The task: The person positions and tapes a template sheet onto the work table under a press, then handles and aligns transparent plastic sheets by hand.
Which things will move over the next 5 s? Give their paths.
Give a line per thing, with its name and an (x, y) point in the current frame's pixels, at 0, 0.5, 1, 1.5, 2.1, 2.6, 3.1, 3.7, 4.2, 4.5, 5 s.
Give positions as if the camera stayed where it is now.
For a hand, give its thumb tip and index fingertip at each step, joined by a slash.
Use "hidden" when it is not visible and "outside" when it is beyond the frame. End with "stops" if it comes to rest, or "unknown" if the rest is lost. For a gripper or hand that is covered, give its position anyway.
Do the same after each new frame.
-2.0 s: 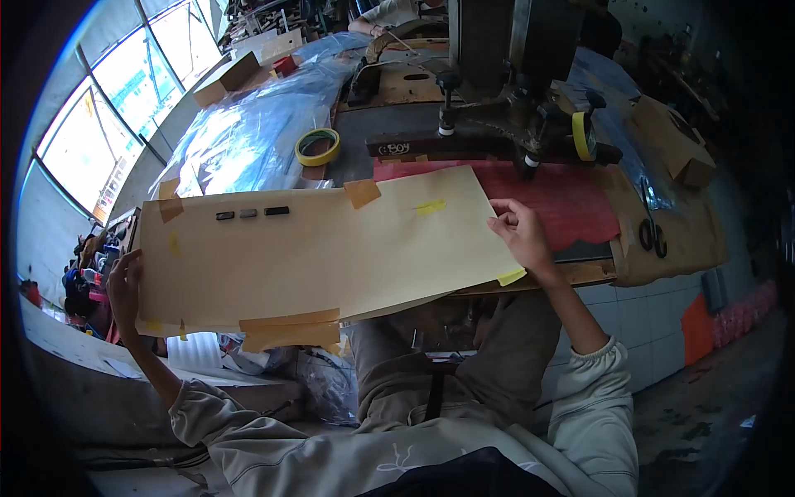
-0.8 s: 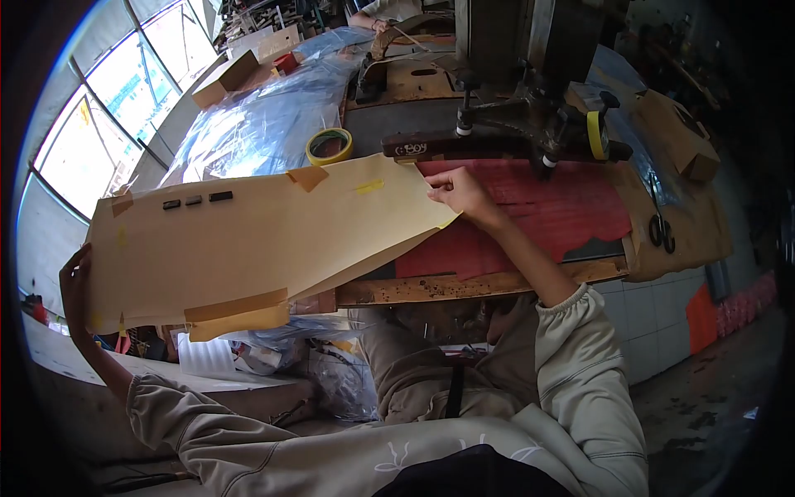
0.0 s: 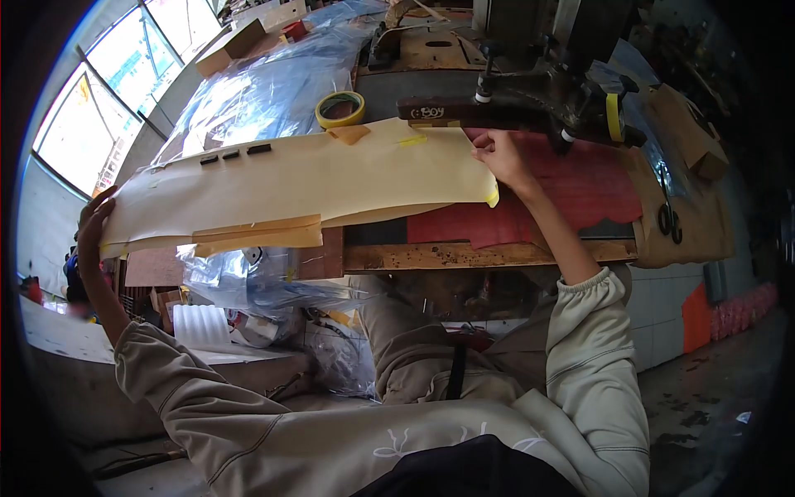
cream template sheet with tape tabs: (288, 186) (292, 205) (282, 214) (271, 230) (273, 229) (277, 235) (280, 217) (301, 223) (301, 214) (299, 220) (300, 226)
left hand: (110, 204)/(115, 192) (109, 244)/(111, 234) (116, 264)/(104, 244) (101, 267)/(96, 230) (134, 179)/(142, 156) (139, 167)/(148, 147) (128, 173)/(137, 155) (143, 242)/(146, 228) (122, 225)/(123, 215) (114, 262)/(107, 253) (110, 291)/(105, 276)
right hand: (471, 150)/(475, 144) (475, 161)/(475, 156) (475, 159)/(484, 149) (202, 146)/(206, 139) (174, 165)/(183, 158) (162, 183)/(163, 172) (172, 143)/(179, 134) (479, 152)/(491, 135) (491, 174)/(500, 163) (503, 161)/(508, 144) (320, 146)/(334, 145)

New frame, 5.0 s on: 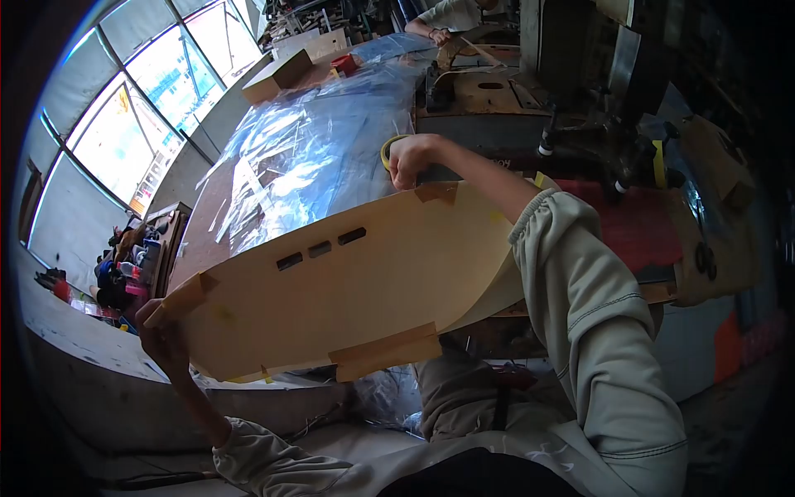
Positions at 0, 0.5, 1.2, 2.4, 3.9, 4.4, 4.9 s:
cream template sheet with tape tabs: (373, 273) (374, 273) (382, 270) (412, 226) (501, 203) (538, 208) (569, 213)
left hand: (163, 320)/(156, 302) (165, 331)/(160, 313) (169, 289)/(162, 276) (218, 177)/(226, 170) (347, 141)/(335, 136) (378, 164)/(367, 154) (414, 178)/(414, 159)
right hand: (389, 192)/(401, 191) (411, 193)/(412, 191) (448, 148)/(456, 138) (582, 214)/(577, 205) (646, 216)/(643, 207) (671, 219)/(668, 211) (687, 217)/(686, 215)

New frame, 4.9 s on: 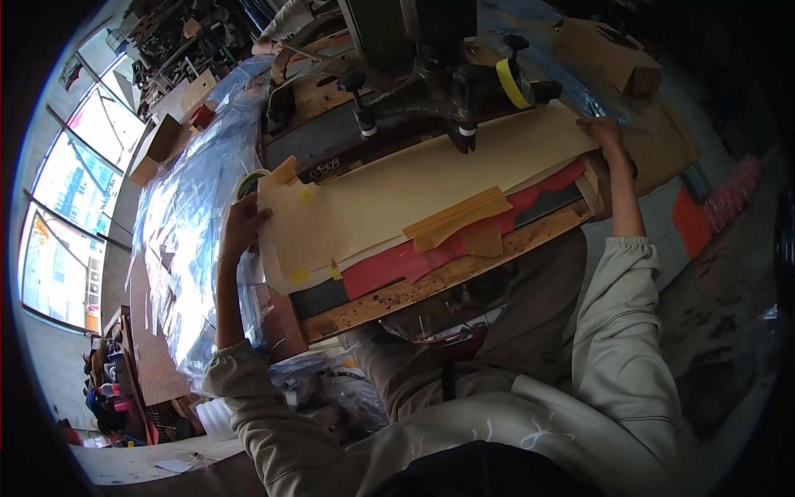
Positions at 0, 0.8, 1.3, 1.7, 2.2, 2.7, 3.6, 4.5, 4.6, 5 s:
cream template sheet with tape tabs: (429, 178) (428, 176) (439, 177) (439, 178) (438, 180) (439, 179) (440, 183) (438, 186) (440, 188) (440, 198)
left hand: (266, 214)/(263, 194) (286, 209)/(276, 198) (283, 205)/(277, 198) (281, 204)/(277, 199) (281, 203)/(277, 199) (283, 204)/(277, 198) (284, 202)/(279, 197) (282, 213)/(277, 198) (281, 212)/(277, 198) (278, 217)/(278, 192)
right hand: (581, 123)/(579, 122) (599, 128)/(593, 123) (595, 128)/(590, 123) (596, 129)/(591, 124) (595, 129)/(590, 125) (596, 132)/(589, 126) (595, 131)/(589, 125) (602, 134)/(596, 129) (604, 135)/(599, 129) (609, 142)/(609, 133)

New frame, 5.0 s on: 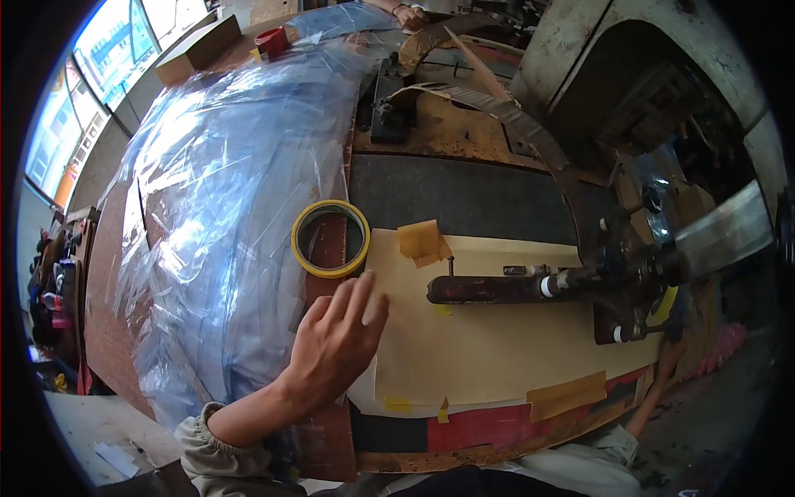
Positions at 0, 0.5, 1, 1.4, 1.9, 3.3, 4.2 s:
left hand: (371, 324)/(386, 288) (399, 287)/(422, 252) (432, 242)/(423, 188) (436, 266)/(438, 210) (421, 250)/(405, 188) (437, 468)/(421, 442) (434, 457)/(426, 440)
right hand: (667, 334)/(671, 325) (668, 335)/(669, 325) (668, 338)/(672, 326) (671, 335)/(667, 328) (667, 329)/(668, 320) (635, 254)/(621, 236) (618, 246)/(610, 231)

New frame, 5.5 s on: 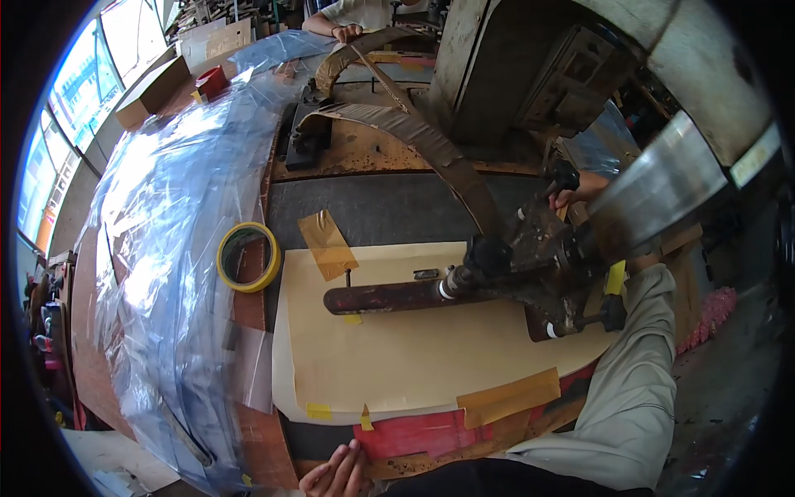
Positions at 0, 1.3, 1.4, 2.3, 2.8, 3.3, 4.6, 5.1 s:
left hand: (365, 469)/(355, 448) (506, 434)/(556, 406) (509, 434)/(555, 406) (519, 433)/(555, 405) unknown
right hand: (561, 212)/(549, 203) (552, 196)/(548, 190) (554, 196)/(551, 193) (549, 217)/(547, 213) (546, 215)/(548, 213) (550, 206)/(556, 202) (559, 228)/(552, 220) (551, 206)/(541, 202)

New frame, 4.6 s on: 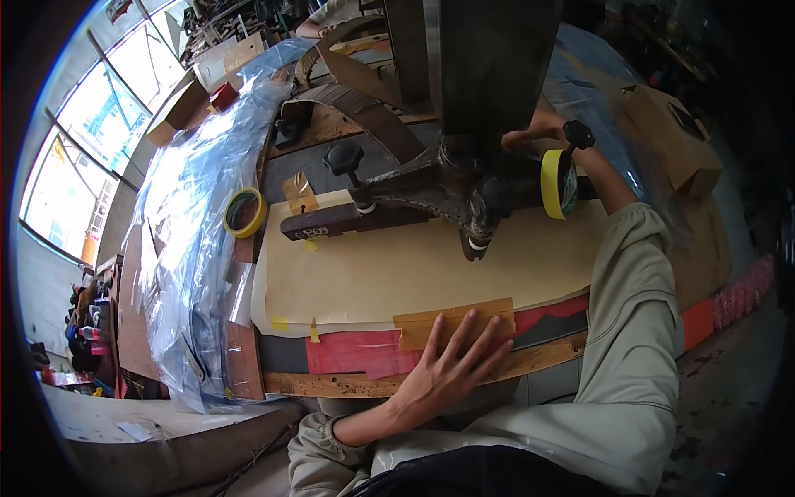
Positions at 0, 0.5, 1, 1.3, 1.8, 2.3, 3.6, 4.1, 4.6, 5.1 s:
right hand: (506, 153)/(502, 148) (501, 136)/(494, 135) (504, 151)/(490, 143) (505, 149)/(495, 143) (507, 147)/(495, 141) (642, 229)/(641, 220) (621, 299)/(617, 285) (637, 304)/(639, 295) (644, 289)/(654, 279) (645, 278)/(656, 270)

